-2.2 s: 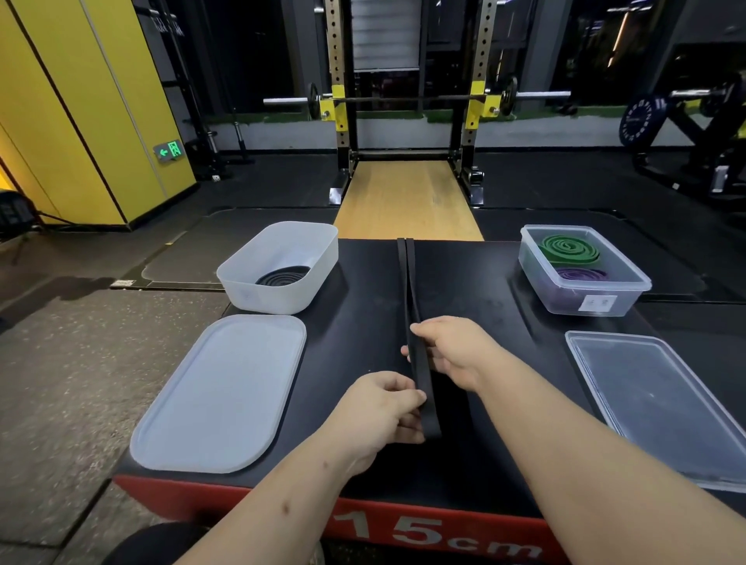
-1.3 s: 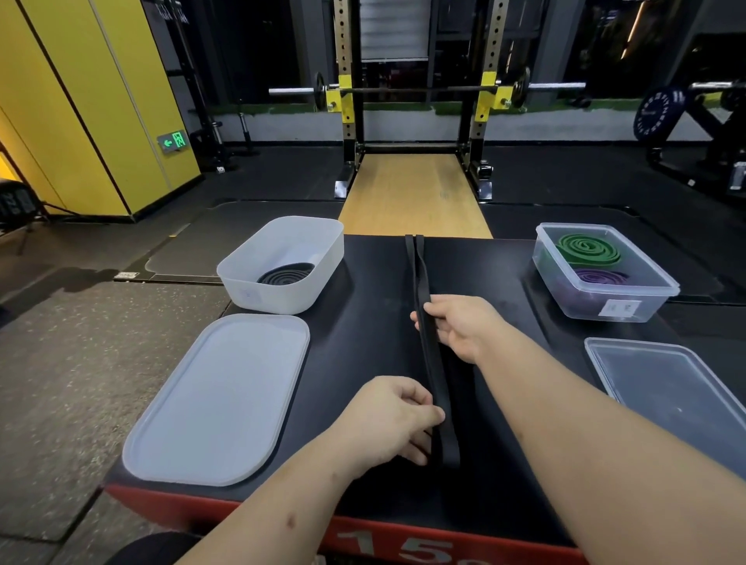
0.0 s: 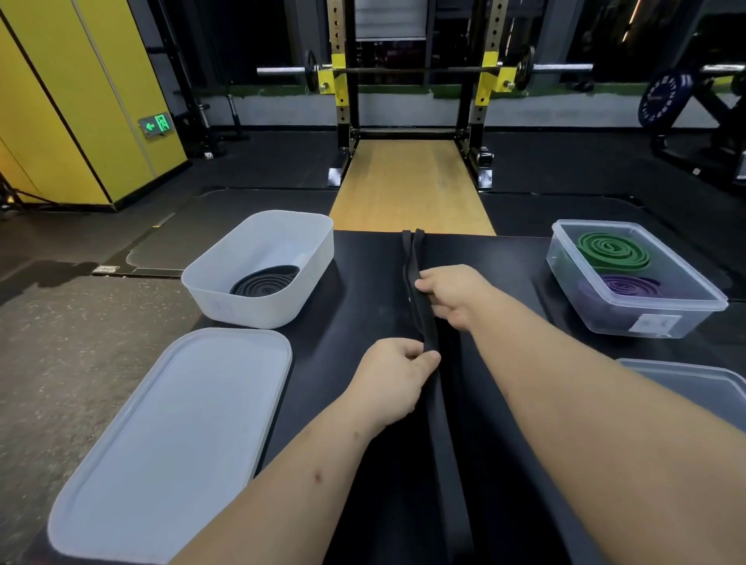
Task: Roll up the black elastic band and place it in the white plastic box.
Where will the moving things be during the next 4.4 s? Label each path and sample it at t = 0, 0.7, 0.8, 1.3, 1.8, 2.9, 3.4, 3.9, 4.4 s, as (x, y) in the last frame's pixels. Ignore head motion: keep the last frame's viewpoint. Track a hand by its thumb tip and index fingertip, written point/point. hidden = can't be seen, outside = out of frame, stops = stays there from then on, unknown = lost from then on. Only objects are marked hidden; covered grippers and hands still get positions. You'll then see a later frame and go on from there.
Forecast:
black elastic band: (435, 384) (441, 365) (444, 376) (450, 412) (460, 434) (452, 439) (453, 432) (452, 426) (453, 437)
left hand: (434, 352)/(411, 377) (456, 405)/(440, 428) (457, 423)/(442, 452) (442, 504)/(463, 545) (452, 564)/(455, 564) outside outside outside outside
right hand: (420, 289)/(411, 285) (442, 380)/(440, 345) (445, 400)/(442, 358) (468, 495)/(457, 450) (472, 535)/(472, 482) (467, 562)/(452, 554) outside outside outside

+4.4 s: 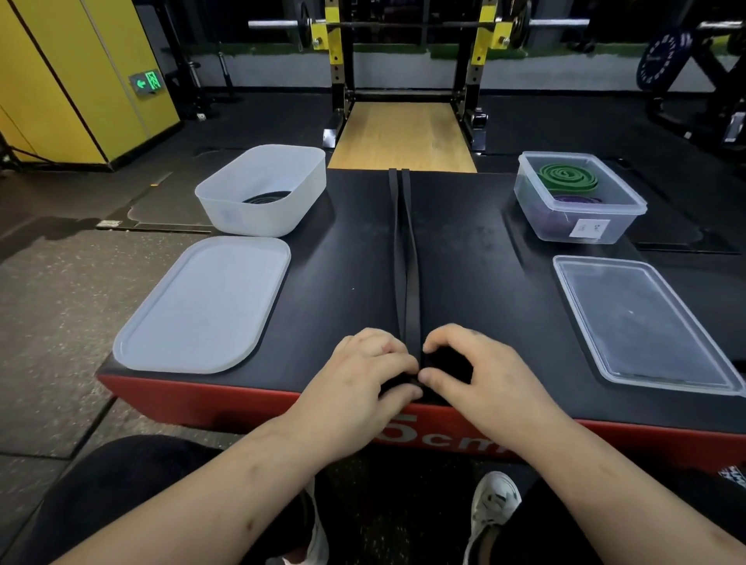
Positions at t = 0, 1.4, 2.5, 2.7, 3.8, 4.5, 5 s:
black elastic band: (410, 277) (407, 269) (404, 271) (404, 269) (406, 273) (395, 273) (396, 272)
left hand: (422, 386)/(419, 372) (412, 349)/(412, 336) (416, 371)/(411, 353) (414, 357)/(408, 351) (413, 367)/(413, 341) (408, 368)/(410, 341) (408, 358)/(410, 334)
right hand: (421, 374)/(420, 360) (420, 356)/(404, 330) (420, 364)/(404, 346) (422, 366)/(406, 341) (420, 323)/(409, 307) (409, 305)/(395, 284) (422, 332)/(393, 308)

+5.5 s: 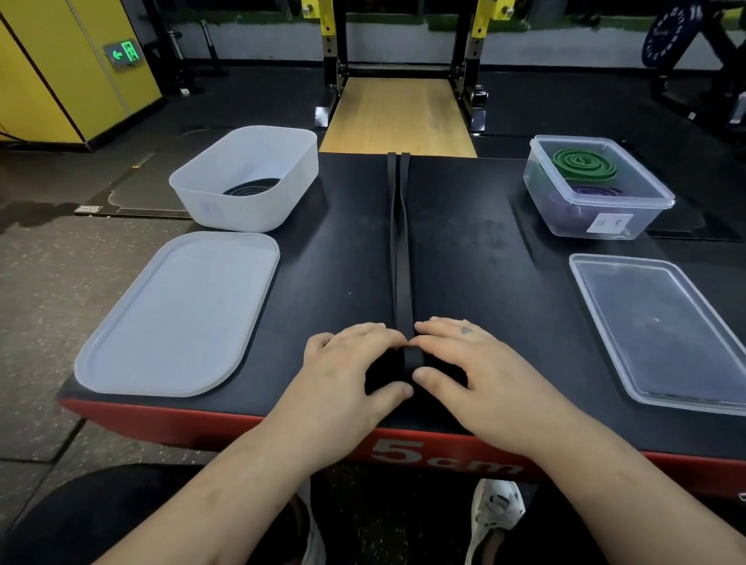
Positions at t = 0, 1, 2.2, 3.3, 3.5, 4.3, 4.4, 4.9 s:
left hand: (413, 381)/(414, 341) (420, 374)/(426, 352) (423, 390)/(420, 350) (421, 366)/(418, 333) (422, 384)/(422, 352) (422, 373)/(416, 326) (421, 377)/(415, 330) (425, 368)/(421, 337)
right hand: (414, 365)/(400, 328) (426, 388)/(411, 355) (427, 381)/(408, 344) (418, 382)/(407, 325) (420, 402)/(405, 348) (419, 378)/(406, 328) stops

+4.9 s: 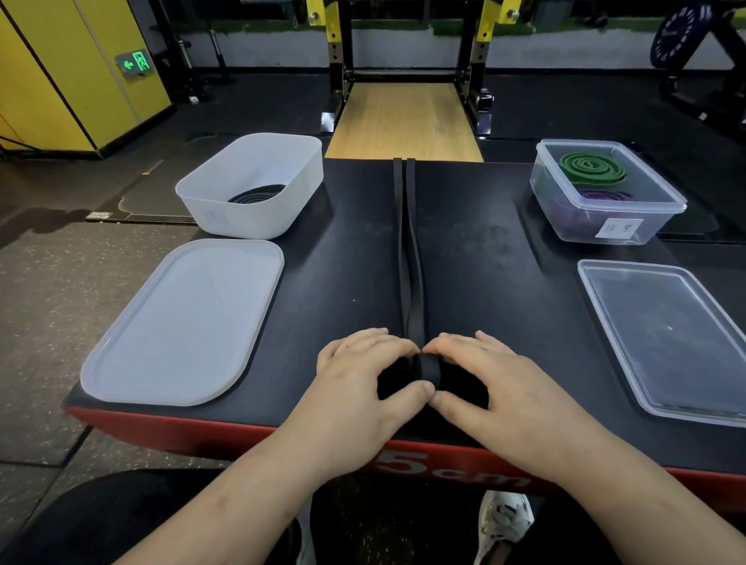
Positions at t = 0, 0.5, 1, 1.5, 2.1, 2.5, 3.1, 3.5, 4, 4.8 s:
black elastic band: (415, 282) (414, 282) (420, 297) (406, 299) (406, 295) (408, 297) (414, 293) (412, 286) (419, 297) (419, 289)
left hand: (430, 378)/(426, 346) (427, 380)/(423, 332) (436, 403)/(431, 358) (432, 406)/(429, 355) (432, 393)/(427, 346) (432, 392)/(423, 351) (428, 394)/(425, 348) (430, 377)/(428, 328) (434, 391)/(427, 348) (435, 387)/(425, 325)
right hand: (424, 390)/(411, 342) (426, 393)/(415, 325) (447, 352)/(433, 330) (423, 328)/(408, 299) (435, 351)/(413, 314) (425, 424)/(410, 353) (426, 400)/(418, 338) (429, 383)/(417, 322) (430, 409)/(416, 349) (426, 400)/(417, 323)

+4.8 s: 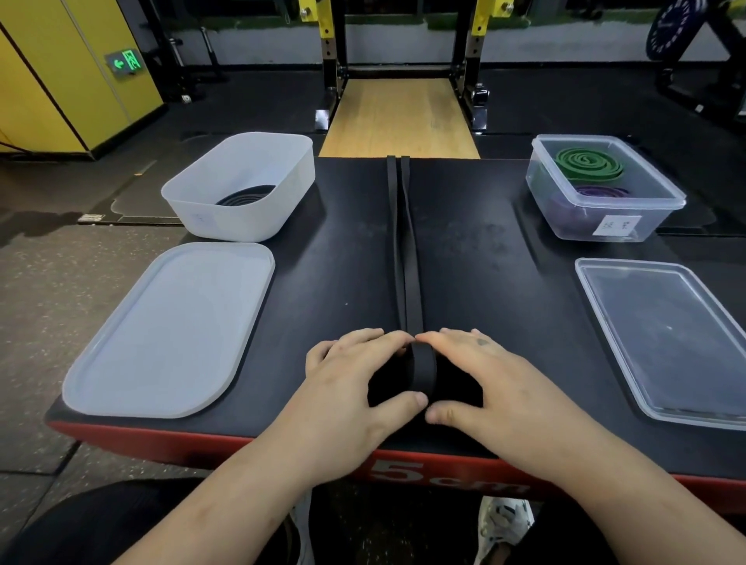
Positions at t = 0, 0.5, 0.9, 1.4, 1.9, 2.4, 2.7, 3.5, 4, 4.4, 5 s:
black elastic band: (411, 294) (416, 312) (416, 308) (414, 294) (417, 306) (414, 306) (412, 305) (400, 307) (401, 305) (407, 314) (409, 301)
left hand: (429, 396)/(418, 330) (433, 427)/(422, 362) (437, 423)/(434, 358) (427, 397)/(420, 327) (429, 417)/(423, 364) (428, 403)/(426, 337) (428, 404)/(423, 341) (425, 405)/(424, 344) (433, 417)/(422, 340) (436, 418)/(427, 356) (426, 402)/(427, 333)
right hand: (421, 408)/(410, 329) (431, 434)/(412, 360) (433, 407)/(412, 353) (427, 390)/(415, 332) (425, 420)/(415, 358) (426, 418)/(413, 344) (427, 409)/(410, 357) (418, 324)/(405, 303) (418, 332)/(397, 303) (454, 400)/(412, 345) (429, 394)/(414, 326)

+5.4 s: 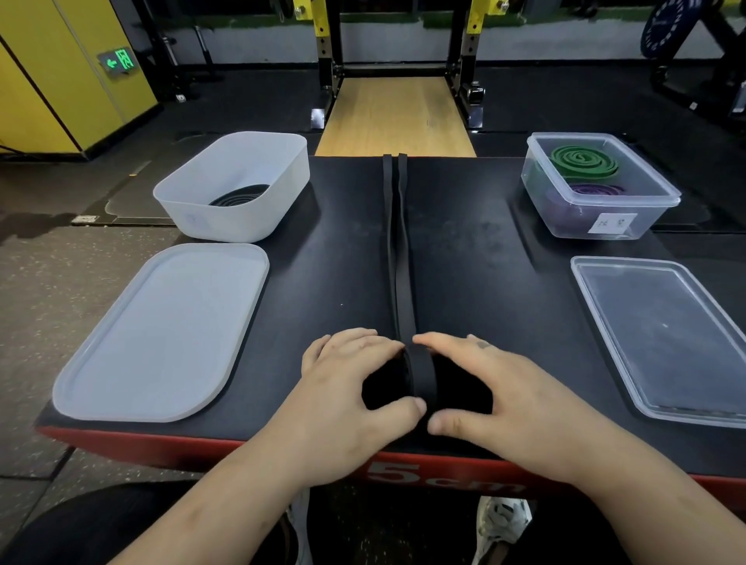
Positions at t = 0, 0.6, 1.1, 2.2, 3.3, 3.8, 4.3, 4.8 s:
black elastic band: (404, 303) (408, 306) (408, 295) (408, 298) (402, 314) (399, 317) (388, 315) (394, 314)
left hand: (423, 399)/(417, 342) (434, 429)/(431, 364) (426, 412)/(428, 334) (427, 415)/(417, 336) unknown
right hand: (423, 420)/(408, 341) (429, 408)/(413, 363) (422, 384)/(402, 331) (417, 415)/(403, 338) (410, 340)/(408, 314) (396, 302)/(370, 278) (382, 304)/(372, 269) (376, 286)/(381, 263)

